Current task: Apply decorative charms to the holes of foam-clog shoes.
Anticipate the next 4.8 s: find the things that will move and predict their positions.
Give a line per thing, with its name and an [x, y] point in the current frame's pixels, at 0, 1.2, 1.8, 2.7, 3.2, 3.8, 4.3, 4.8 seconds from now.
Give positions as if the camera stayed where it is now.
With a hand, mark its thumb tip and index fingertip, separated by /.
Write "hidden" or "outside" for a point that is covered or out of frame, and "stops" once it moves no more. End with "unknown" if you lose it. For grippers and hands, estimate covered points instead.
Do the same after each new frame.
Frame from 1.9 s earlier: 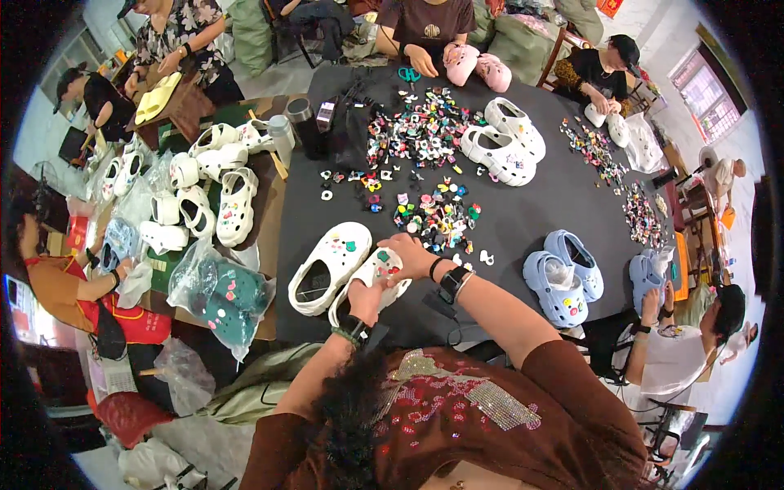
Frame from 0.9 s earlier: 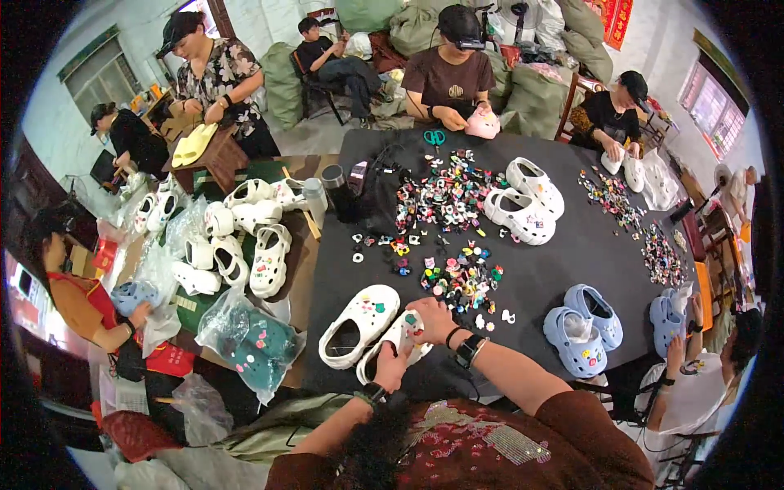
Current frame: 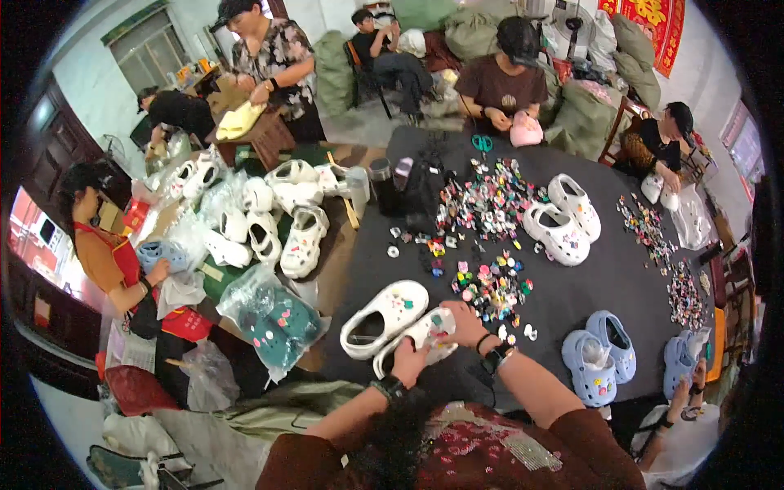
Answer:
white foam clog with charms: [423, 337] [425, 337] [425, 337] [429, 343] [422, 354] [424, 355] stops
left hand: [430, 344]/[422, 335] [429, 347]/[428, 331] [437, 347]/[430, 334] [410, 350]/[410, 347] [380, 331]/[371, 322] [387, 343]/[377, 333] [386, 297]/[395, 295] [407, 314]/[409, 308]
right hand: [438, 342]/[442, 306] [442, 346]/[446, 307] [440, 346]/[446, 308] [447, 353]/[446, 312] [451, 359]/[455, 323] [450, 365]/[458, 327] [450, 366]/[456, 329] [473, 305]/[481, 292]

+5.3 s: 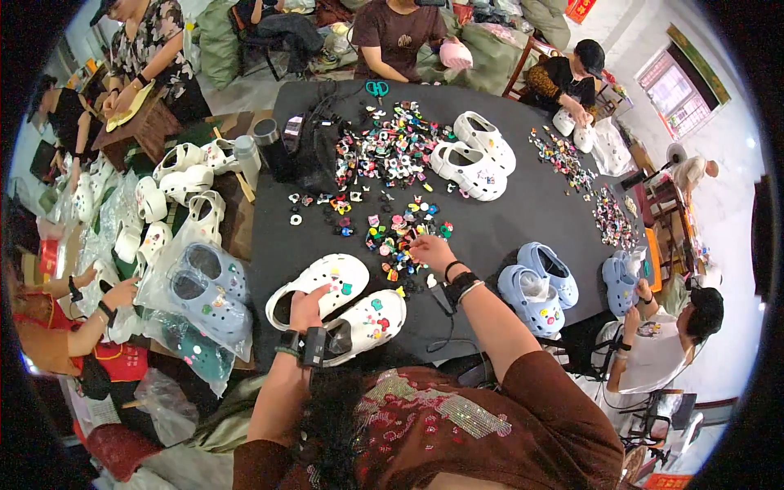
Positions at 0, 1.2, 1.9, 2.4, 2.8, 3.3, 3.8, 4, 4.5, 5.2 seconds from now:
white foam clog with charms: [366, 325] [366, 325] [366, 325] [366, 325] [366, 325] [366, 325] [353, 319] [354, 318] [233, 280] [103, 141]
white foam clog with charms: [318, 289] [310, 292] [313, 299] [315, 295] [315, 297] [316, 285] [314, 284] [311, 292] [195, 278] hidden
left hand: [329, 289]/[327, 276] [322, 292]/[327, 299] [336, 299]/[333, 286] [327, 279]/[330, 304] [328, 284]/[326, 289] [322, 324]/[305, 311] [318, 319]/[311, 312] [322, 321]/[315, 320] [215, 297]/[205, 302] [141, 233]/[129, 224]
right hand: [409, 251]/[411, 248] [334, 281]/[331, 276] [329, 279]/[324, 266] [328, 277]/[328, 270] [330, 285]/[331, 271] [402, 251]/[403, 243] [430, 294]/[445, 260] [428, 294]/[444, 260] [431, 295]/[449, 258] [435, 296]/[448, 259]

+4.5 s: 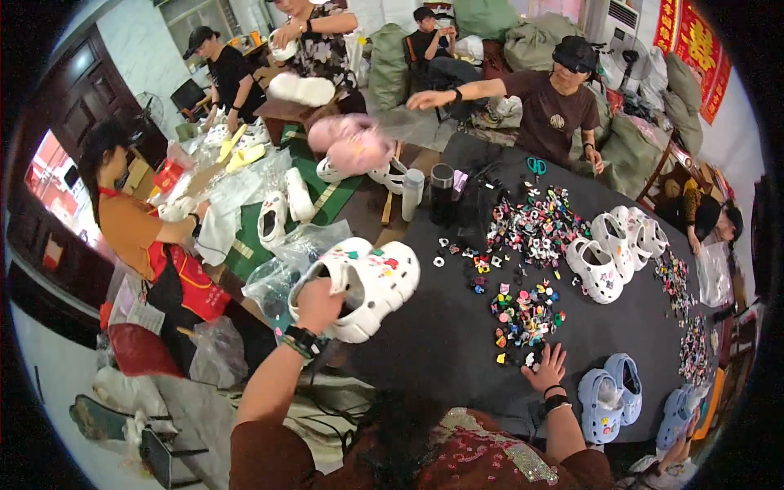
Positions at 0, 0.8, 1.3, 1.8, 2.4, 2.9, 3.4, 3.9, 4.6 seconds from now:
white foam clog with charms: [375, 289] [281, 113] hidden hidden hidden hidden hidden hidden hidden
small wooden stool: hidden hidden hidden outside outside outside outside [434, 487] hidden
left hand: [344, 294]/[332, 294] [291, 208]/[281, 194] [378, 307]/[376, 284] [390, 316]/[389, 295] [399, 304]/[410, 284] [396, 329]/[405, 308] [405, 331]/[410, 306] [380, 326]/[389, 301] [391, 325]/[388, 302]
right hand: [521, 371]/[549, 345] [524, 374]/[549, 346] [541, 393]/[551, 384] [431, 480]/[431, 477] [381, 485]/[381, 486] [381, 489]/outside [388, 458]/[389, 460] [412, 465]/[413, 464] [411, 459]/[414, 462]

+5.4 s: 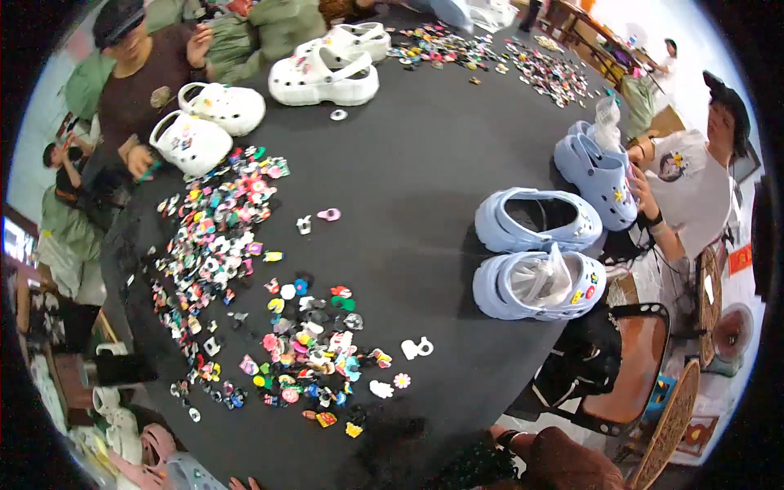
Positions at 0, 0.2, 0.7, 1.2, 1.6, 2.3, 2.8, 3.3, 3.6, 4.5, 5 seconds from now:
left hand: outside/[250, 479] outside/[250, 477] outside/[260, 479] [279, 488]/[253, 473] [288, 488]/[258, 472] outside/[236, 486] outside/[245, 475] stops
right hand: [497, 436]/[499, 431] [500, 417]/[500, 412] [479, 397]/[479, 393] [477, 378]/[476, 375] [451, 367]/[451, 364] [503, 429]/[501, 430] [550, 478]/[555, 473] [600, 402]/[591, 397] [604, 348]/[591, 331] [505, 261]/[481, 237] [520, 356]/[502, 322]

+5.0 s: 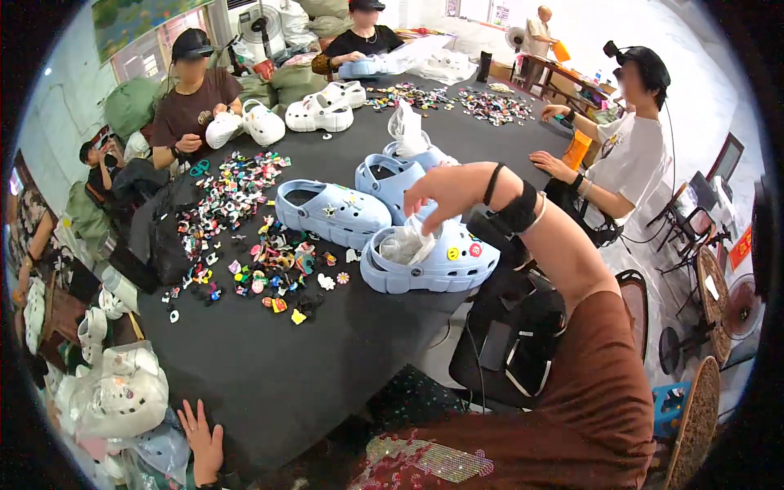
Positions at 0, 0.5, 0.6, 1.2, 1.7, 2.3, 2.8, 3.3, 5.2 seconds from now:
light blue clog with smiley charm and stuffing: [431, 260] [427, 261] [417, 266] [291, 343] [286, 345] [220, 377] stops
light blue clog with silver star charm: [333, 213] [333, 213] [333, 213] [333, 213] [304, 219] [251, 331] stops
plastic bag of white clogs: [120, 393] [120, 393] [120, 393] [120, 393] [120, 393] [138, 386] [153, 361] [129, 354] [469, 118]
left hand: [220, 427]/[200, 404] [221, 427]/[200, 401] [227, 430]/[203, 403] [310, 360]/[262, 317] [301, 344]/[272, 322] [125, 385]/[101, 382] [106, 408]/[111, 418] [64, 380]/[62, 384] [50, 331]/[45, 311]
right hand: [428, 234]/[412, 214] [449, 256]/[433, 236] [435, 262]/[419, 240] [312, 256]/[291, 230] [324, 226]/[311, 203] [269, 335]/[229, 321] [270, 338]/[232, 320] [268, 335]/[227, 314] [490, 115]/[486, 114]

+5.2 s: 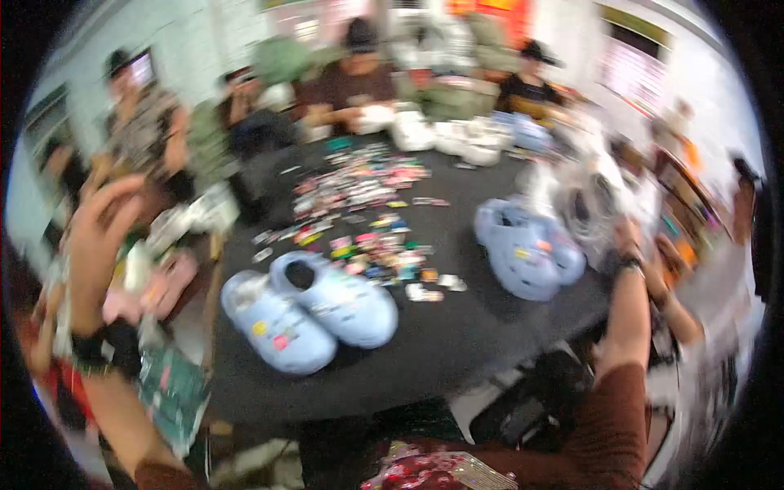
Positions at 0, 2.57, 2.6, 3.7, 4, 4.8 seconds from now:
light blue clog with smiley charm and stuffing: [279, 323] [279, 323] [279, 323] [279, 323] [278, 332] [292, 350]
plastic bag of white clogs: [594, 196] hidden hidden [588, 237] stops
plastic bag of dark green clogs: [172, 392] [552, 190] [557, 168] [565, 185] stops
left hand: [133, 204]/[137, 185] [182, 280]/[190, 259] [177, 282]/[186, 262] [265, 306]/[252, 274] [278, 297]/[269, 279] [275, 295]/[266, 276]
right hand: [613, 201]/[610, 198] [620, 122]/[626, 122] [633, 123]/[639, 124] [559, 220]/[561, 205] [447, 316]/[448, 289] [373, 351]/[386, 281]

